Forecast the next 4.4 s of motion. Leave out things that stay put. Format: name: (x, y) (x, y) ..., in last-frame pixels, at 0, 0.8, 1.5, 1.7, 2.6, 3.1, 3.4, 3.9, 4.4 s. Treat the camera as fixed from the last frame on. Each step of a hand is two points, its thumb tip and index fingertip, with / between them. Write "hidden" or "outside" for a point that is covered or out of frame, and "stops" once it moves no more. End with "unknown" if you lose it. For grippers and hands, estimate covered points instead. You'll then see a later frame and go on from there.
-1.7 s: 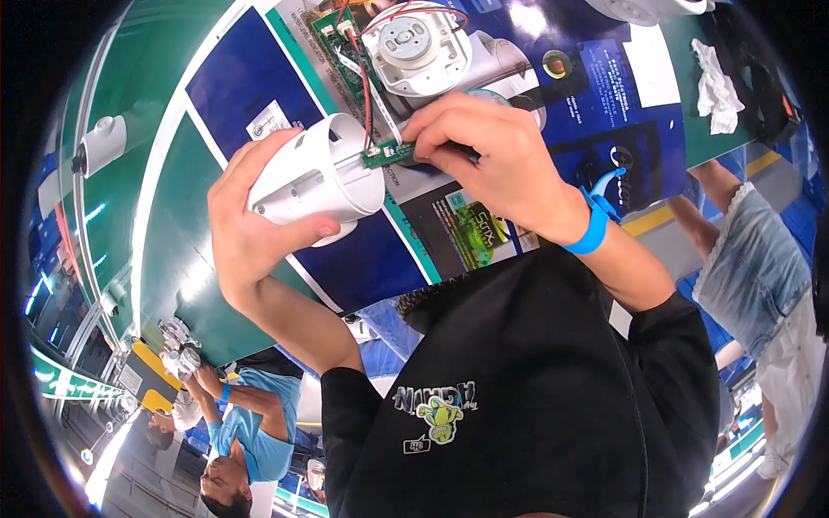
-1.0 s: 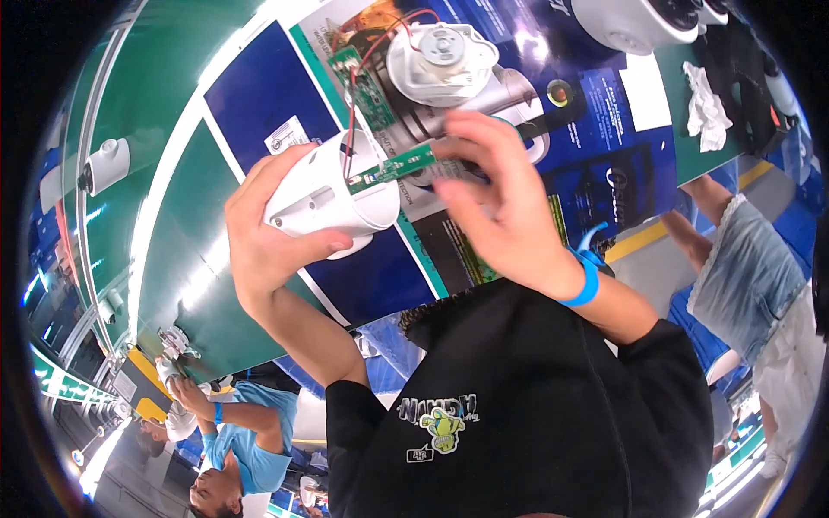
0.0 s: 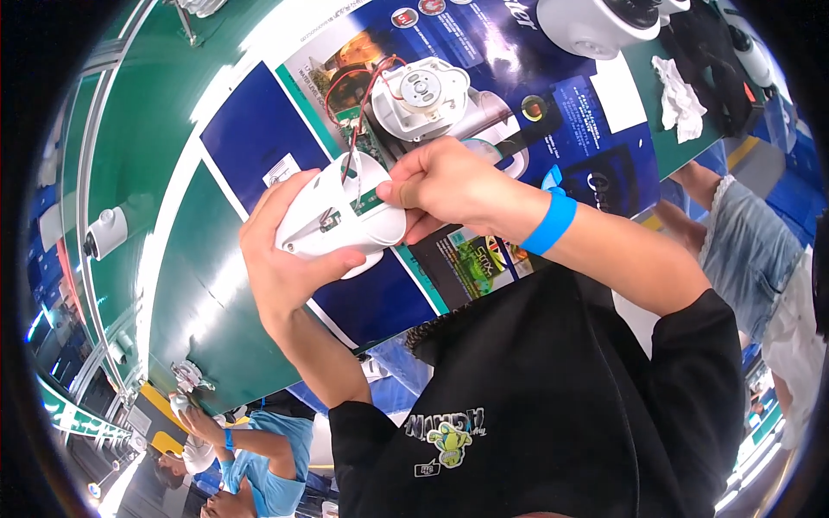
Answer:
narrow green circuit board: (370, 201) (372, 175) hidden hidden hidden hidden hidden hidden hidden
green circuit board with components: (356, 129) (385, 146) (412, 163) (434, 175) (463, 197) (458, 212) (444, 225) (443, 226) (437, 223)
left hand: (365, 250)/(314, 172) (369, 263)/(292, 185) (304, 251)/(277, 180) (336, 245)/(280, 164) (353, 262)/(301, 184) (360, 243)/(322, 207) (367, 244)/(317, 206) stops
right hand: (374, 189)/(381, 205) (432, 190)/(423, 189) (422, 194)/(407, 180) (440, 200)/(428, 210) (474, 218)/(469, 239) (474, 218)/(466, 235) (462, 223)/(441, 237) (460, 222)/(440, 237) (455, 214)/(434, 230)

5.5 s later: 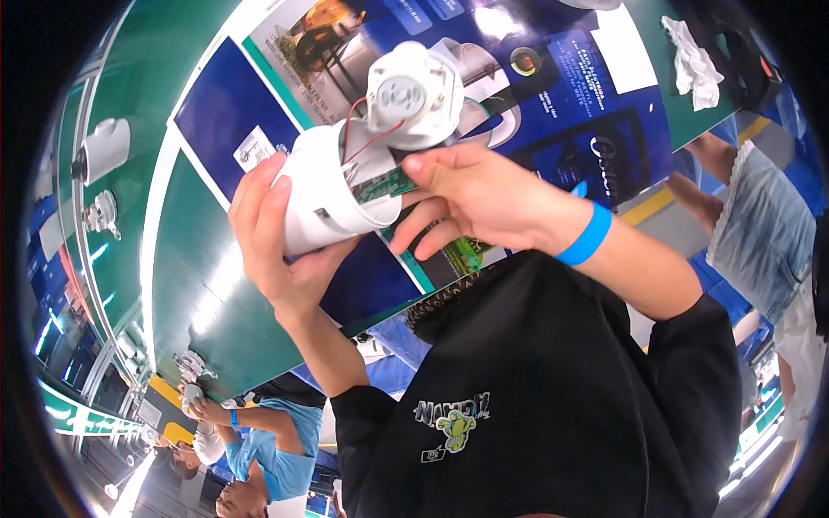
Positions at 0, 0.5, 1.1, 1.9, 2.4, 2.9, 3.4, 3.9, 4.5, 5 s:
white cylindrical housing: (333, 188) (330, 172) (340, 166) (354, 154) (371, 151) (409, 144) (476, 126) (520, 163) (499, 154) (507, 158)
white motor assembly with wires: (413, 95) (410, 98) (423, 109) (445, 119) (462, 144) (444, 130) (430, 98) (477, 165) (474, 193) (488, 211)
left hand: (367, 218)/(283, 176) (354, 208)/(294, 132) (361, 213)/(317, 129) (382, 198)/(329, 124) (411, 196)/(347, 120) (434, 213)/(355, 104) (487, 151)/(418, 34) (495, 215)/(512, 52) (491, 204)/(493, 129) (517, 223)/(556, 186)
right hand: (401, 159)/(379, 193) (401, 151)/(356, 192) (399, 174)/(365, 184) (476, 153)/(472, 60) (502, 184)/(479, 85) (491, 233)/(440, 32) (465, 191)/(426, 54) (544, 211)/(445, 96) (509, 213)/(433, 111) (523, 223)/(456, 133)

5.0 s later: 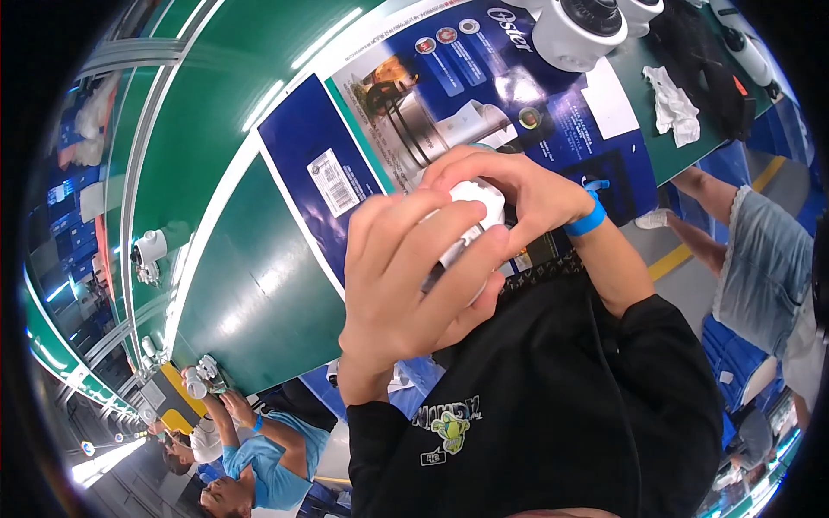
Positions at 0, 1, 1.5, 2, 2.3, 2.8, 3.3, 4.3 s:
white cylindrical housing: (477, 211) (461, 215) (481, 207) (453, 141) (353, 126) (223, 117) (173, 192) (173, 192)
white motor assembly with wires: (443, 253) (434, 247) (452, 212) (434, 139) (335, 106) hidden hidden hidden
white cylindrical housing: hidden hidden outside outside outside outside outside (339, 164)
left hand: (476, 265)/(493, 232) (480, 266)/(447, 219) (510, 258)/(451, 130) (460, 145)/(427, 90) (351, 99)/(318, 81) (216, 91)/(215, 97) (196, 77)/(187, 79) (383, 195)/(319, 175)
right hand: (494, 269)/(431, 190) (477, 240)/(477, 207) (467, 242)/(457, 163) (434, 190)/(435, 91) (410, 172)/(424, 61) (447, 163)/(427, 123) (453, 158)/(455, 144) (388, 148)/(362, 89)

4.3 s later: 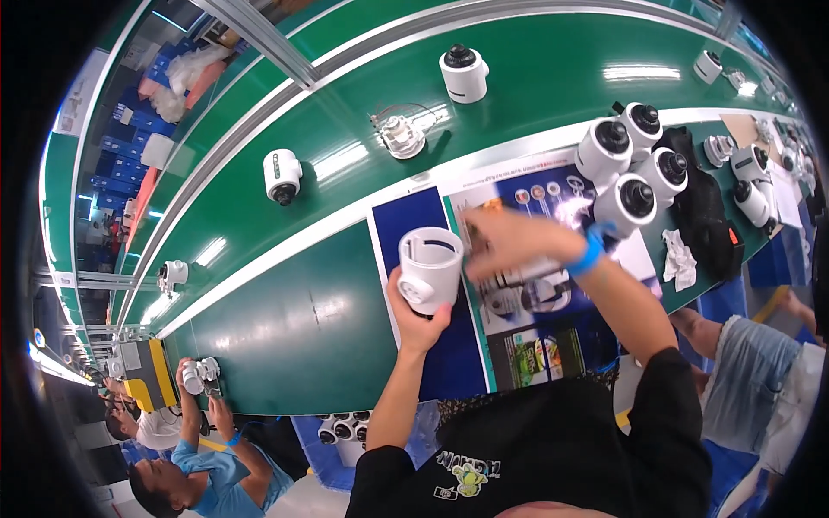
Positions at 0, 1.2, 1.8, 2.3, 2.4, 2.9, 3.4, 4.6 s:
white cylindrical housing: (429, 269) (512, 303) stops
white motor assembly with wires: (402, 135) (356, 152) (374, 163) (537, 190) (539, 190) (540, 203) stops
left hand: (448, 303)/(398, 267) (379, 156)/(320, 152) (396, 162)/(340, 149) (523, 208)/(490, 136) (516, 209)/(483, 136) (596, 404)/(620, 381) (604, 389)/(598, 382) (549, 450)/(556, 438)
right hand: (467, 268)/(456, 209) (696, 433)/(693, 383) (647, 385)/(639, 337) (725, 379)/(701, 336) (746, 396)/(724, 352) (778, 388)/(766, 366) (588, 399)/(587, 396) (499, 502)/(488, 497)

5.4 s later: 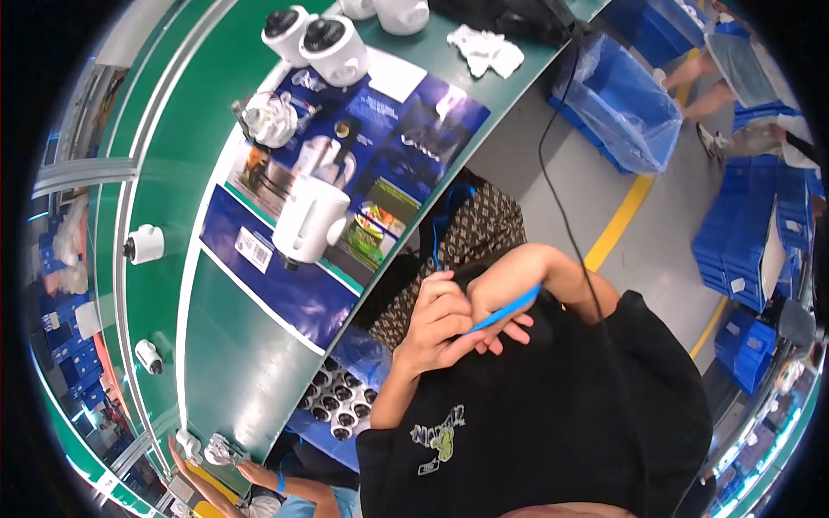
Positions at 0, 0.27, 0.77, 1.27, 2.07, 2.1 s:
left hand: (484, 336)/(472, 328) (420, 280)/(415, 293) (449, 270)/(432, 264) (442, 257)/(422, 243) (445, 230)/(413, 203) (449, 228)/(417, 199)
right hand: (491, 341)/(492, 346) (555, 198)/(531, 183) (455, 251)/(445, 241) (447, 241)/(438, 229) (480, 203)/(439, 193) (477, 212)/(432, 194)

